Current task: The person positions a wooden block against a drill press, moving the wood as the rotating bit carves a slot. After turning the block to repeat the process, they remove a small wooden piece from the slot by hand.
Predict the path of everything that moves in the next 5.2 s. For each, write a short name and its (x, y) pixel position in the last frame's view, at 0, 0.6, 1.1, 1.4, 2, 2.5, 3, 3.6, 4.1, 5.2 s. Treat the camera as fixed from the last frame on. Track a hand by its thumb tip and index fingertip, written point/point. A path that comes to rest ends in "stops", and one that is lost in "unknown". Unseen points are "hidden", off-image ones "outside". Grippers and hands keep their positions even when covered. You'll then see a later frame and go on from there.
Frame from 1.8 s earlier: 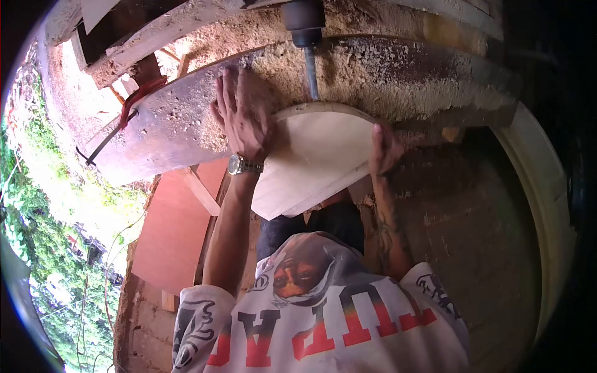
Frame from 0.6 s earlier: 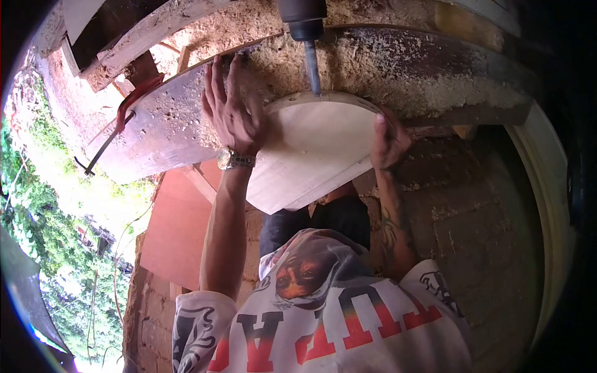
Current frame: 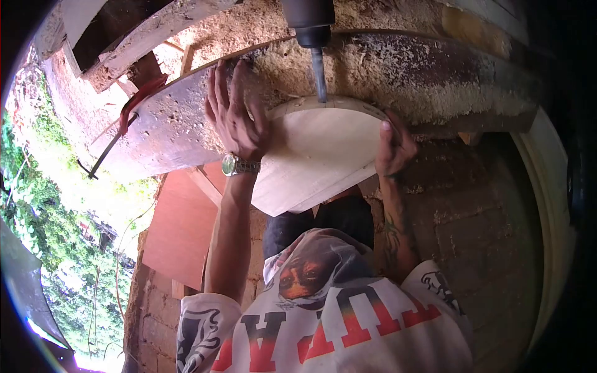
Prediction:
curved pale wooden block: (314, 152) (313, 144) (314, 144) (314, 139) (312, 132) (310, 150) (312, 155) (313, 133) (313, 128) (313, 154)
left hand: (256, 93)/(240, 61) (258, 86)/(238, 53) (255, 85)/(234, 55) (249, 78)/(233, 54) (248, 73)/(231, 52) (260, 89)/(233, 49) (264, 94)/(236, 56) (248, 69)/(232, 50) (247, 66)/(234, 50) (256, 85)/(232, 54)
right hand: (384, 123)/(389, 111) (384, 126)/(387, 113) (383, 124)/(391, 112) (386, 116)/(391, 105) (385, 109)/(389, 97) (385, 115)/(389, 106) (385, 119)/(387, 111) (390, 103)/(387, 93) (386, 98)/(391, 87) (384, 111)/(385, 106)

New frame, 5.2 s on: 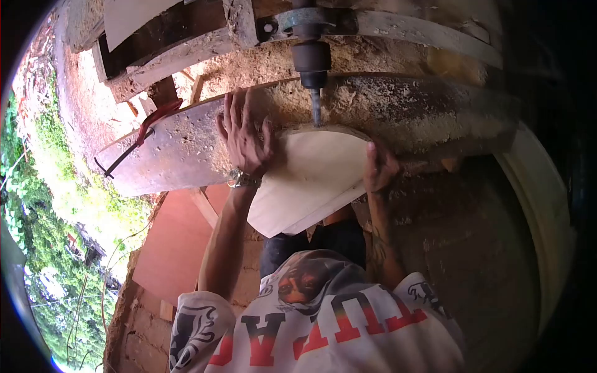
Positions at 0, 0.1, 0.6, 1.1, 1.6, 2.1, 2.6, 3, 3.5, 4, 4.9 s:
curved pale wooden block: (310, 177) (309, 171) (310, 153) (307, 184) (311, 185) (316, 182) (316, 176) (317, 172) (322, 171) (319, 174) (318, 169)
left hand: (266, 117)/(249, 89) (262, 112)/(250, 90) (257, 92)/(253, 88) (271, 125)/(250, 94) (277, 127)/(255, 99) unknown
right hand: (370, 142)/(370, 138) (371, 135)/(371, 132) (373, 122)/(371, 118) (371, 150)/(372, 146) (377, 157)/(374, 150) (382, 154)/(375, 145) (382, 154)/(379, 144) (382, 155)/(381, 145) (380, 157)/(382, 147) (377, 158)/(382, 147) (382, 153)/(382, 142)

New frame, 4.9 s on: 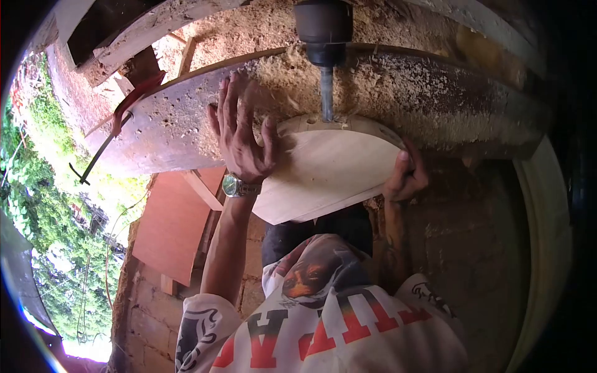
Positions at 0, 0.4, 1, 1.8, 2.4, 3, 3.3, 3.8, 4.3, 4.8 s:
curved pale wooden block: (324, 168) (321, 165) (324, 158) (318, 172) (318, 166) (321, 154) (319, 163) (317, 181) (322, 148) (319, 156)
left hand: (270, 116)/(253, 81) (259, 116)/(251, 80) (256, 102)/(247, 71) (265, 119)/(241, 68) (260, 106)/(240, 59) (258, 92)/(239, 54) (260, 98)/(238, 55) (270, 127)/(246, 79) (255, 84)/(244, 53) (253, 87)/(243, 57)
right hand: (404, 153)/(405, 136) (405, 151)/(405, 135) (411, 144)/(410, 128) (398, 144)/(404, 132) (403, 137)/(407, 123) (406, 133)/(408, 118) (403, 128)/(406, 117) (396, 151)/(398, 137) (405, 124)/(407, 111) (409, 120)/(407, 109)

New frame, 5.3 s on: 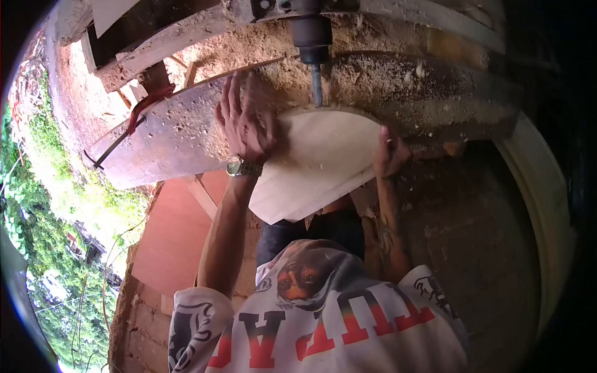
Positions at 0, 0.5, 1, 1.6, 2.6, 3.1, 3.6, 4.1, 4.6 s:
curved pale wooden block: (314, 162) (315, 134) (314, 164) (313, 165) (312, 161) (313, 156) (316, 136) (308, 156) (307, 153)
left hand: (268, 109)/(251, 73) (258, 77)/(254, 60) (275, 112)/(253, 75) (269, 118)/(249, 83) (262, 118)/(249, 84) (260, 110)/(248, 80) (260, 86)/(247, 62) (263, 109)/(244, 70) (261, 101)/(244, 68)
right hand: (382, 126)/(382, 124) (388, 98)/(385, 96) (381, 130)/(382, 124) (381, 134)/(377, 127) (382, 126)/(378, 120) (382, 120)/(380, 114) (387, 93)/(385, 91) (378, 118)/(376, 114) (379, 124)/(376, 122)

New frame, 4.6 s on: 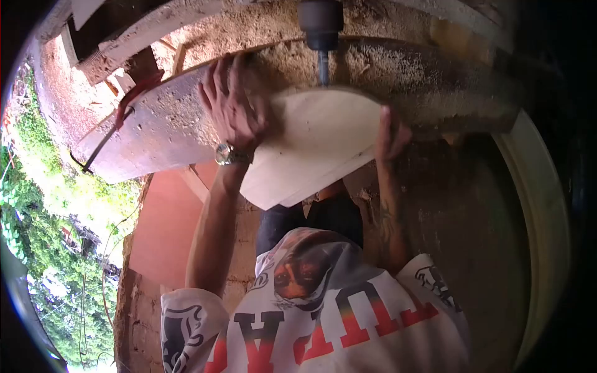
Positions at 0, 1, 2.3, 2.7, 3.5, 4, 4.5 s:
curved pale wooden block: (310, 144) (311, 140) (324, 116) (319, 124) (318, 118) stops
left hand: (261, 88)/(242, 52) (259, 83)/(243, 45) (262, 73)/(246, 42) (262, 78)/(248, 45) (255, 76)/(248, 47) (247, 73)/(245, 48) (252, 64)/(248, 48)
right hand: (384, 114)/(380, 110) (390, 104)/(382, 103) (396, 87)/(391, 80) (393, 94)/(386, 86) (393, 82)/(388, 76) (389, 93)/(383, 86) (384, 92)/(384, 83)

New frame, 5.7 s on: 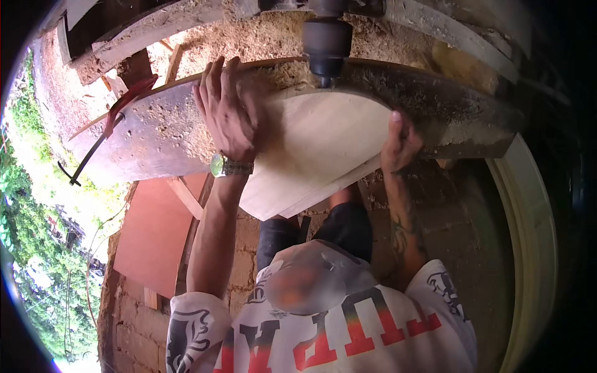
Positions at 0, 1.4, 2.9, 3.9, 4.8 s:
curved pale wooden block: (312, 149) (313, 171) (320, 171) stops
left hand: (247, 88)/(233, 57) (260, 104)/(245, 75) (274, 116)/(256, 85) (269, 113)/(255, 78) (266, 108)/(252, 78)
right hand: (393, 112)/(389, 103) (388, 144)/(386, 133) (391, 160)/(387, 144) stops

